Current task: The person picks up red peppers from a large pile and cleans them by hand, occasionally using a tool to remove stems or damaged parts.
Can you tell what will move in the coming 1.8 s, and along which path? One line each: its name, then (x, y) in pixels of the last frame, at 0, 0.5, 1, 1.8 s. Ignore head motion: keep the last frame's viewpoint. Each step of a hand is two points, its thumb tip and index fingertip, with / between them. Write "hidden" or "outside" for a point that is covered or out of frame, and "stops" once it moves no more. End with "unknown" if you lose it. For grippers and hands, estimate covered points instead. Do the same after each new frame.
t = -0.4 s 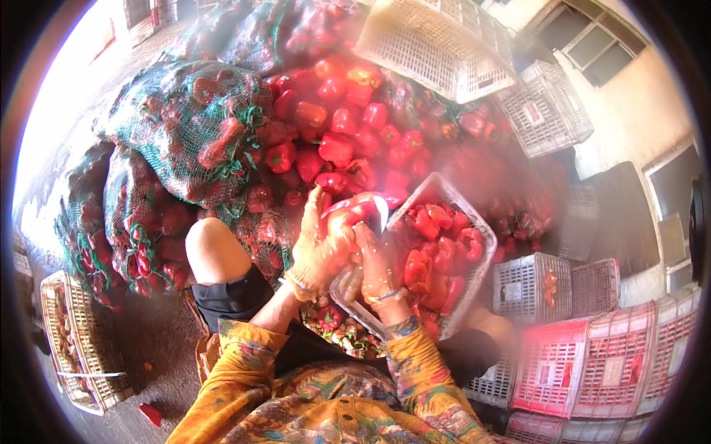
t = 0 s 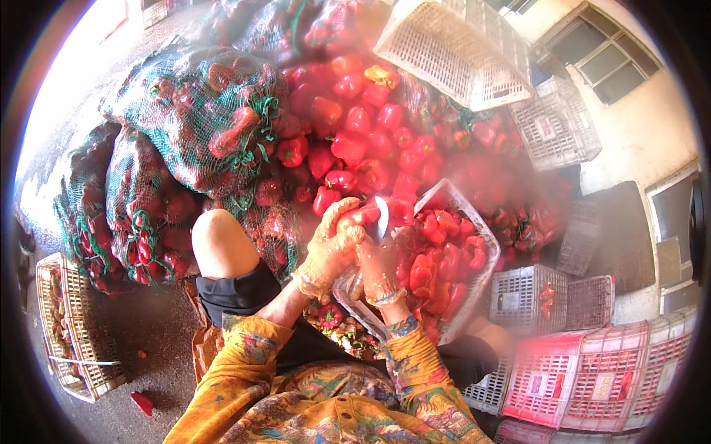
red bell pepper: (360, 218) (340, 221) (358, 218) (348, 217)
small knife: (382, 222) (349, 223) (431, 247) (475, 303)
left hand: (359, 231)/(356, 203) (322, 211)/(346, 204) (353, 242)/(351, 206) (353, 243)/(350, 231)
right hand: (352, 229)/(364, 210) (345, 236)/(352, 210) (416, 256)/(404, 246) (447, 298)/(466, 282)

